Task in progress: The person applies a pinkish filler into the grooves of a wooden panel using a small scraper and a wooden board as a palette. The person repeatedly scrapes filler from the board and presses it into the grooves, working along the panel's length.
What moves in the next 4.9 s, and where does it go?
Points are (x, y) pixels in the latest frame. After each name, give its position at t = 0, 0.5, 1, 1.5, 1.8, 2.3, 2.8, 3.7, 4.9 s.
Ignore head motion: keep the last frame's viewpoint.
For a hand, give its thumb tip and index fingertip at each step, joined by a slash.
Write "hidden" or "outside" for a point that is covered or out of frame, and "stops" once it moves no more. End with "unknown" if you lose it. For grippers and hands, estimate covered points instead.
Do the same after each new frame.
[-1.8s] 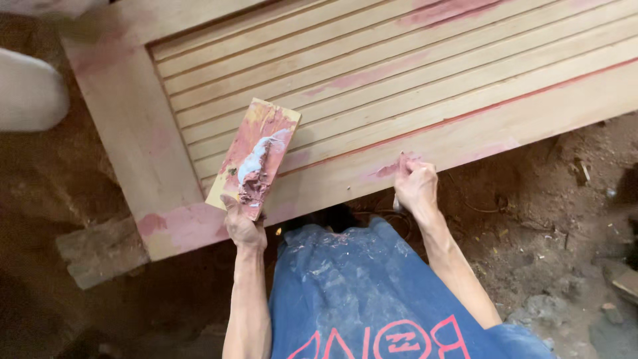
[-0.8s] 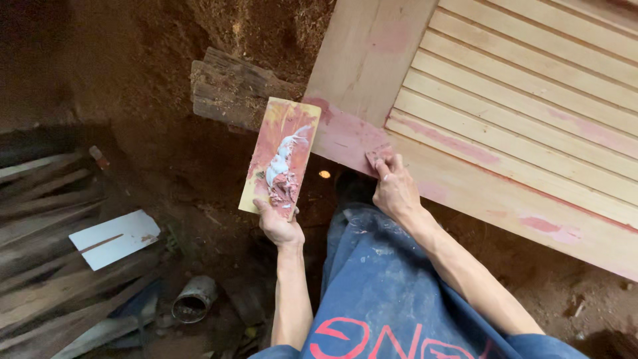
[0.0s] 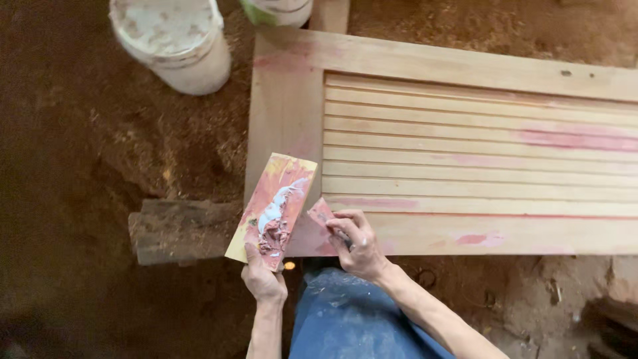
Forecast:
wooden palette board with pink and white filler: (272, 211) (331, 185) (490, 191) (532, 143) (472, 137) (466, 150) (482, 108) (498, 118) outside
small scraper: (328, 219) (359, 219) (494, 244) (528, 230) (492, 201) (498, 202) (524, 176) (518, 183) outside
left hand: (246, 242)/(256, 227) (292, 205)/(308, 195) (459, 198)/(459, 191) (497, 159)/(492, 154) (445, 139)/(445, 149) (448, 143)/(446, 151) (460, 105)/(455, 119) (478, 112)/(471, 122) outside
right hand: (335, 236)/(331, 223) (366, 234)/(363, 224) (506, 242)/(492, 239) (531, 225)/(525, 222) (493, 194)/(516, 186) (496, 196)/(492, 210) (522, 175)/(539, 158) (520, 176)/(517, 175) outside

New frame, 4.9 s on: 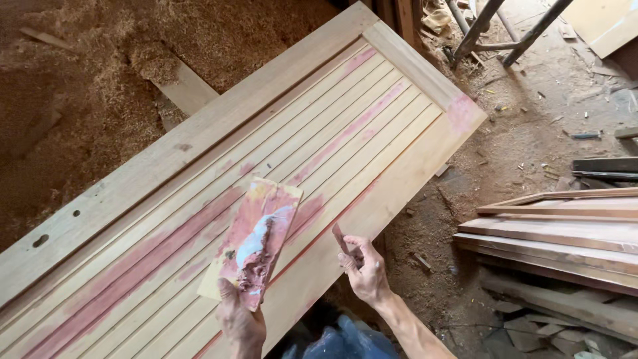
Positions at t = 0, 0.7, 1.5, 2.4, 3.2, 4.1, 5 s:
wooden palette board with pink and white filler: (252, 243) (316, 181) (377, 119) (377, 99) (346, 90) (343, 80) (344, 82)
small scraper: (344, 244) (366, 204) (429, 127) (410, 121) (396, 9) outside outside
left hand: (218, 279)/(233, 266) (291, 204)/(303, 205) (362, 148)/(368, 152) (363, 121)/(376, 135) (340, 117)/(342, 129) (337, 107)/(340, 119) (337, 107)/(338, 118)
right hand: (340, 253)/(343, 242) (364, 210)/(362, 202) (432, 140)/(428, 124) (413, 133)/(408, 120) (397, 20)/(391, 9) (401, 4)/(390, 6) (404, 5)/(392, 3)

